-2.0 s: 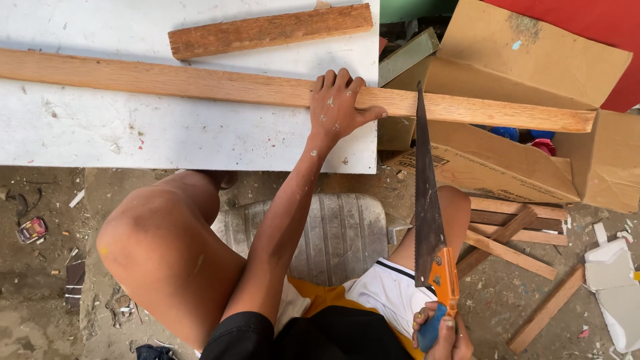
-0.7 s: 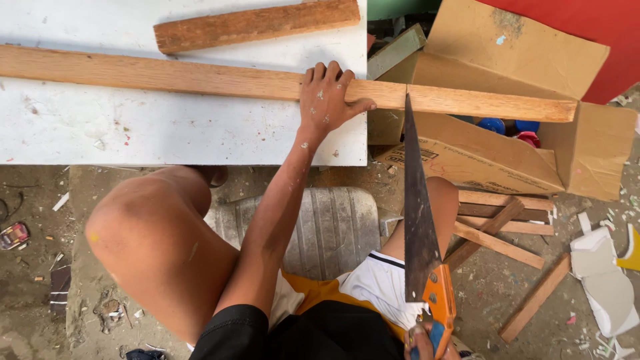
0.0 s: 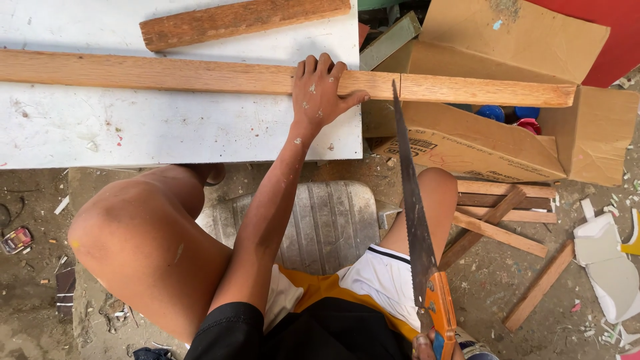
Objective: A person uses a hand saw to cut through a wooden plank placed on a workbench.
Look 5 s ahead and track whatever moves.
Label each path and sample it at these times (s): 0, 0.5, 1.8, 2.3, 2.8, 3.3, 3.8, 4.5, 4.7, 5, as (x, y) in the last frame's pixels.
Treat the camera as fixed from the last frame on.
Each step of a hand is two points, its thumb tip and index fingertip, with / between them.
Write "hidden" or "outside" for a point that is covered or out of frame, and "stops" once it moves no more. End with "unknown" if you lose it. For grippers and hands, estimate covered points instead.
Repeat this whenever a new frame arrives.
hand saw with orange and blue handle: (420, 240) (425, 232) (458, 223) (488, 197) (436, 225) (423, 239) (432, 232) (472, 216) (475, 213) (479, 212)
left hand: (371, 93)/(339, 71) (371, 92)/(339, 74) (371, 93)/(339, 73) (371, 91)/(339, 72) (372, 92)/(341, 73) (450, 162)/(434, 160) (464, 168)/(432, 169) (445, 167)/(428, 142) (449, 163)/(433, 135) (454, 170)/(447, 127)
right hand: (423, 332)/(424, 334) (426, 322)/(430, 327) (496, 290)/(494, 297) (542, 246)/(546, 238) (455, 300)/(458, 304) (433, 306)/(436, 327) (446, 301)/(448, 308) (515, 272)/(529, 274) (520, 269)/(533, 272) (522, 266)/(534, 268)

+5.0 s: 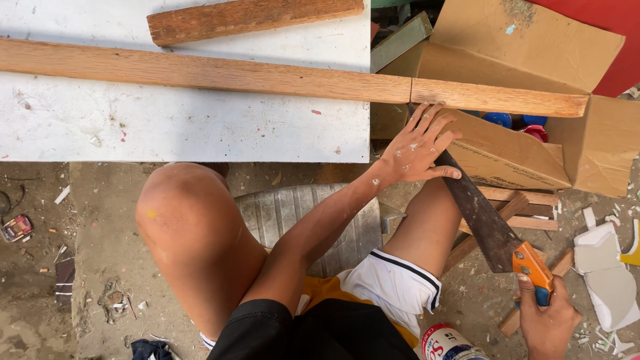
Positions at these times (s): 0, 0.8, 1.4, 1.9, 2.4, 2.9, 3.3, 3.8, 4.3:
hand saw with orange and blue handle: (483, 220) (484, 221) (484, 222) (462, 235) (425, 248) (433, 130) (424, 92) (416, 202) (424, 61)
long light wooden plank: (293, 82) (293, 82) (304, 82) (308, 81) (301, 78) (296, 83) stops
left hand: (463, 179)/(457, 135) (426, 137)/(434, 63) (420, 117)/(414, 76) (421, 120)/(419, 73) (396, 65)/(394, 61) (392, 74)/(389, 64) (392, 73)/(388, 70) stops
right hand: (524, 276)/(536, 278) (527, 275)/(545, 275) (527, 279)/(543, 278) (491, 306)/(512, 284) (429, 320)/(451, 301) (431, 198)/(453, 177) (425, 157)/(446, 134) (418, 269)/(437, 246) (425, 114)/(440, 87)

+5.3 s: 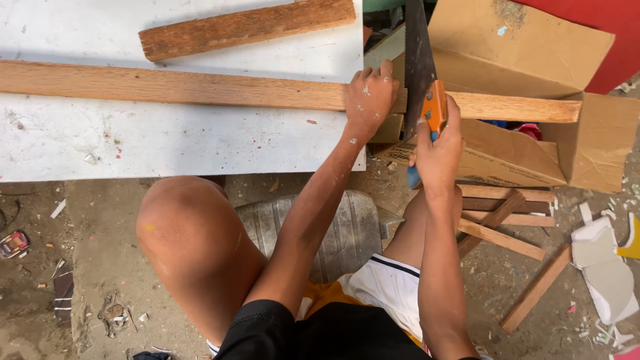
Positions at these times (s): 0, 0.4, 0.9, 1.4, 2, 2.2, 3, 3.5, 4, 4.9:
hand saw with orange and blue handle: (420, 68) (415, 179) (420, 69) (429, 227) (417, 96) (418, 205) (422, 76) (424, 79) (418, 92) (413, 113)
long light wooden plank: (290, 94) (290, 92) (290, 94) (295, 93) (289, 98) (293, 95) (294, 94) (299, 93) (297, 94) (301, 104)
right hand: (426, 120)/(442, 95) (418, 240)/(438, 217) (421, 133)/(438, 109) (437, 290)/(458, 271) (419, 155)/(437, 132) (425, 268)/(444, 247) (422, 133)/(440, 106) (422, 132)/(441, 105) (411, 169)/(399, 180) (428, 191)/(405, 207)

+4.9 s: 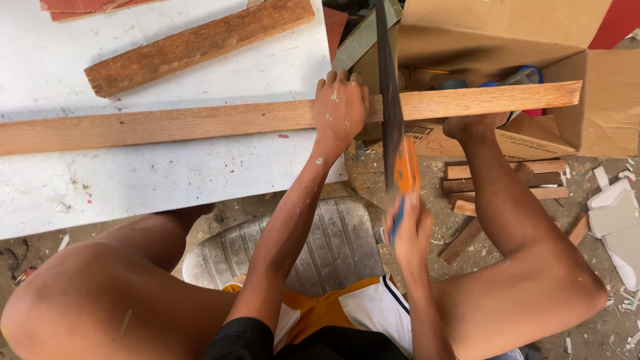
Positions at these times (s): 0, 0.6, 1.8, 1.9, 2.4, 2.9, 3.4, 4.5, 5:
hand saw with orange and blue handle: (392, 115) (392, 79) (404, 76) (401, 78) (400, 69) (396, 72) (392, 68) (396, 75) (394, 76)
long light wooden plank: (275, 116) (275, 117) (294, 115) (294, 113) (276, 116) (279, 113) stops
left hand: (362, 86)/(355, 86) (362, 89)/(355, 91) (355, 98)/(359, 96) (358, 100)/(360, 98) (372, 126)/(369, 91) (379, 121)/(375, 95) (378, 122)/(377, 91) (377, 124)/(378, 79) (378, 124)/(365, 97)
right hand: (417, 198)/(395, 216) (401, 184)/(390, 181) (410, 139)/(396, 147) (405, 140)/(396, 150) (403, 127)/(416, 63) (390, 119)/(411, 37) (391, 69)/(406, 23) (399, 91)/(409, 30) (400, 92)/(411, 28)

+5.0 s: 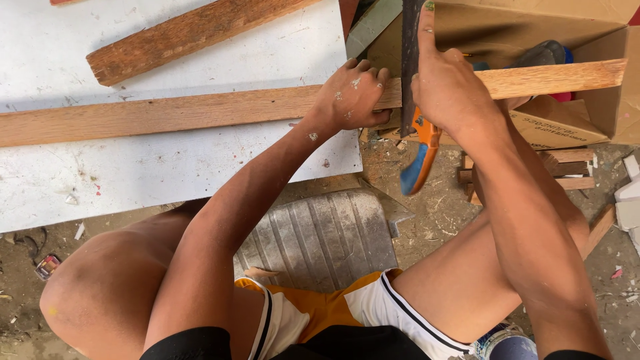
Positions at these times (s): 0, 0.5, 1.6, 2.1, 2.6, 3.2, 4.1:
hand saw with orange and blue handle: (411, 60) (428, 59) (415, 60) stops
left hand: (391, 113)/(378, 84) (393, 114)/(378, 81) (390, 116)/(379, 79) stops
right hand: (418, 78)/(431, 5) (442, 62)/outside (426, 74)/outside (423, 74)/(430, 2) stops

